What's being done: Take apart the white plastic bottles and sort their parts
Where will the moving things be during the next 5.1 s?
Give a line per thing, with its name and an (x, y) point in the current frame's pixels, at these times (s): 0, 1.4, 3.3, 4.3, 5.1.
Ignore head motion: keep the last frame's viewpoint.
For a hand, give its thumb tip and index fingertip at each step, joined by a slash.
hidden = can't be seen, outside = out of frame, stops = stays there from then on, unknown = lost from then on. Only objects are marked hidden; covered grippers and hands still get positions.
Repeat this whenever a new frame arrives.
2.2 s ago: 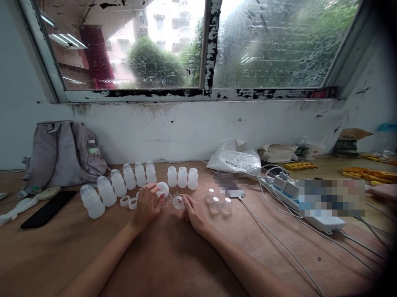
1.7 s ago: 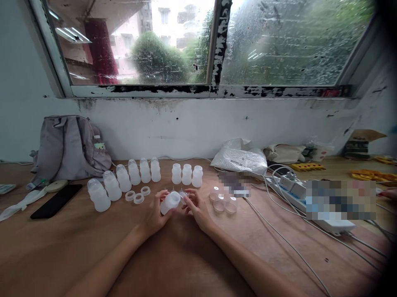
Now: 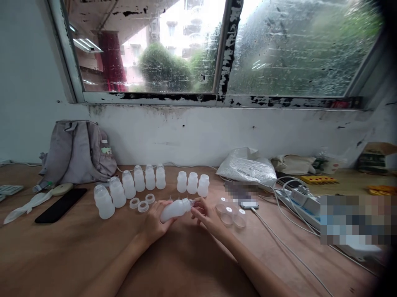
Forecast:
white plastic bottle: (174, 210) (173, 214) (177, 231) (170, 179) (170, 179)
white collar with clear nipple: (187, 205) (186, 207) (192, 224) hidden (170, 169)
clear plastic cap: (226, 218) (226, 218) (198, 224) hidden (170, 166)
white screw ring: (143, 206) (143, 206) (143, 206) hidden (156, 207)
left hand: (174, 217)/(174, 204) (173, 219)/(173, 209) (165, 230)/(174, 224) (150, 204)/(149, 194) (160, 208)/(159, 210)
right hand: (193, 208)/(192, 205) (224, 203)/(228, 203) (202, 215)/(201, 227) (169, 166)/(172, 166) (189, 207)/(188, 199)

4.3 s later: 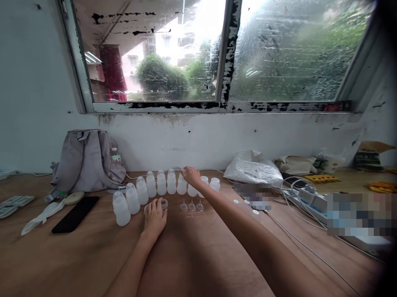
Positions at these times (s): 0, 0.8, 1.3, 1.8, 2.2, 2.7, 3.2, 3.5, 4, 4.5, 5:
white screw ring: hidden (173, 212) (185, 215) (192, 225) (192, 225) (190, 223) (196, 220) stops
clear silicone nipple: (200, 207) (200, 206) (192, 226) (192, 226) (192, 224) (190, 222) (195, 219) stops
left hand: (165, 209)/(163, 199) (176, 213)/(175, 215) (188, 219)/(185, 210) (199, 233)/(196, 216) (192, 214)/(192, 220) (190, 212)/(188, 216) (194, 216)/(193, 219) (197, 219)/(196, 221) (197, 221)/(197, 222) (199, 224)/(199, 224) (198, 219)/(196, 215)
right hand: (181, 171)/(183, 171) (203, 211)/(201, 203) (197, 228)/(190, 220) (204, 217)/(199, 202) (200, 227)/(192, 216) (196, 224)/(190, 215) (200, 218)/(196, 213) (199, 218)/(196, 214) (198, 219)/(196, 213) (201, 220)/(198, 214) (195, 219)/(196, 217)

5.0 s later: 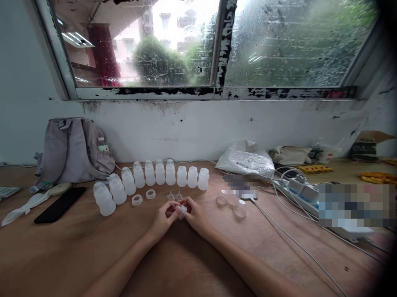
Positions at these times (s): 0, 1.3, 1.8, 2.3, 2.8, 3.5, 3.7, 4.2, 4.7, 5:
white plastic bottle: (182, 177) (185, 203) (184, 206) (186, 205) (183, 211) (183, 209) (183, 208) (183, 208) (180, 213) (182, 216)
white screw ring: (181, 211) (173, 201) (170, 203) (172, 201) (169, 207) (170, 204) (170, 203) (170, 203) (169, 205) (170, 207)
clear silicone nipple: (179, 210) (168, 201) (166, 201) (168, 200) (165, 207) (166, 203) stops
left hand: (180, 209)/(180, 205) (169, 199)/(169, 199) (167, 199)/(166, 201) (169, 205)/(170, 196) (167, 200)/(166, 209) (167, 201)/(162, 190) (163, 197)/(160, 191) (167, 200)/(165, 194) (169, 201)/(173, 199) (170, 202)/(174, 199)
right hand: (179, 208)/(180, 207) (182, 213)/(185, 192) (186, 212)/(182, 196) (188, 216)/(183, 198) (187, 218)/(180, 200) (185, 215)/(181, 200) (185, 215)/(181, 199) (183, 215)/(182, 199) (180, 220)/(179, 203) (180, 217)/(180, 210)

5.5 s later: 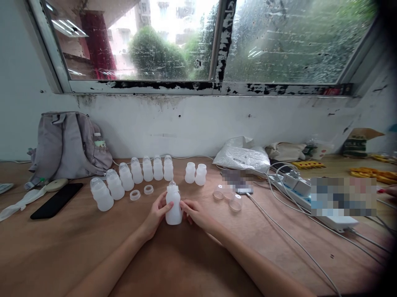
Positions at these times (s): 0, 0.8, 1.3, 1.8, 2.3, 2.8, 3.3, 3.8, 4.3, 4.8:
white plastic bottle: (173, 209) (166, 205) (168, 205) (168, 208) (170, 211) (174, 218) (169, 192) (179, 171) stops
white screw ring: (172, 191) (176, 190) (179, 198) (181, 202) (184, 207) (187, 212) (181, 186) (180, 162) stops
white screw ring: (148, 190) (148, 190) (148, 190) (148, 190) (148, 190) (148, 190) (148, 190) (148, 190) (151, 195) (163, 195)
clear silicone nipple: (172, 184) (180, 185) (184, 195) (186, 202) (189, 205) (192, 210) (186, 187) (182, 170) (179, 158) (179, 158)
clear silicone nipple: (177, 191) (177, 191) (177, 191) (177, 191) (177, 191) (177, 191) (177, 191) (177, 191) (177, 191) (173, 202)
clear plastic cap: (218, 195) (216, 189) (191, 193) (188, 201) (191, 205) (193, 210) (185, 185) (180, 159) stops
left hand: (174, 202)/(176, 192) (166, 194)/(168, 194) (168, 196)/(169, 196) (169, 198)/(170, 200) (171, 199)/(172, 205) (169, 203)/(174, 211) (149, 187)/(150, 183) (152, 196)/(152, 191) (153, 197)/(152, 193) (165, 200)/(164, 192)
right hand: (181, 202)/(177, 212) (211, 183)/(210, 181) (197, 186)/(195, 192) (193, 191)/(195, 206) (194, 197)/(194, 209) (195, 200)/(193, 212) (183, 191)/(180, 180) (179, 163)/(179, 157) (180, 165)/(178, 158) (179, 200)/(175, 200)

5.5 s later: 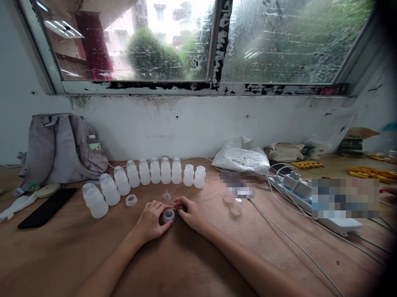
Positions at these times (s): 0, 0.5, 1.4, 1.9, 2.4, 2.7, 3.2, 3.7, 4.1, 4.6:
white plastic bottle: (189, 175) (189, 175) (189, 175) (189, 175) (189, 175) (189, 175) (188, 175) (187, 189) (185, 204) (178, 213)
white screw ring: (169, 215) (169, 217) (174, 210) (176, 210) (180, 208) (178, 209) (161, 199) (155, 200) (159, 200) (165, 208)
clear silicone nipple: (169, 215) (169, 216) (173, 209) (175, 209) (176, 206) (175, 208) (158, 197) (152, 198) (155, 199) (161, 205)
left hand: (171, 221)/(172, 210) (169, 213)/(170, 212) (171, 217)/(174, 210) (168, 223)/(174, 211) (173, 211)/(171, 204) (175, 209)/(174, 206) (159, 198)/(159, 199) (153, 196)/(155, 196) (155, 197)/(157, 198) (167, 204)/(165, 207)
right hand: (182, 210)/(174, 203) (183, 211)/(173, 204) (179, 210)/(177, 205) (180, 211)/(178, 205) (180, 206)/(179, 203) (176, 206)/(176, 203) (185, 186)/(185, 172) (189, 183)/(188, 182) (179, 208)/(182, 194) (177, 224)/(176, 206)

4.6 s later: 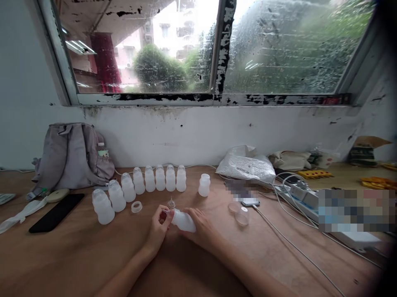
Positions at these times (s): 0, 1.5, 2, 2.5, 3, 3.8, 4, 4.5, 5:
white plastic bottle: (184, 221) (185, 230) (181, 246) (180, 249) (190, 213) (192, 185) stops
white screw ring: (171, 215) (173, 212) (167, 224) (167, 224) (188, 196) (192, 177) stops
clear silicone nipple: (167, 213) (168, 206) (162, 215) (162, 217) (188, 190) (192, 172) stops
left hand: (173, 212)/(171, 214) (174, 213)/(177, 210) (175, 219)/(177, 220) (176, 223)/(174, 224) (170, 208)/(174, 202) (155, 208)/(157, 202) (155, 208)/(157, 202) (152, 208)/(154, 202) (160, 210)/(163, 203)
right hand: (182, 233)/(182, 214) (178, 228)/(179, 218) (173, 239)/(173, 231) (171, 244)/(170, 220) (188, 212)/(190, 203) (188, 192)/(195, 191) (189, 190)/(193, 196) (189, 191)/(191, 191) (189, 178)/(195, 173)

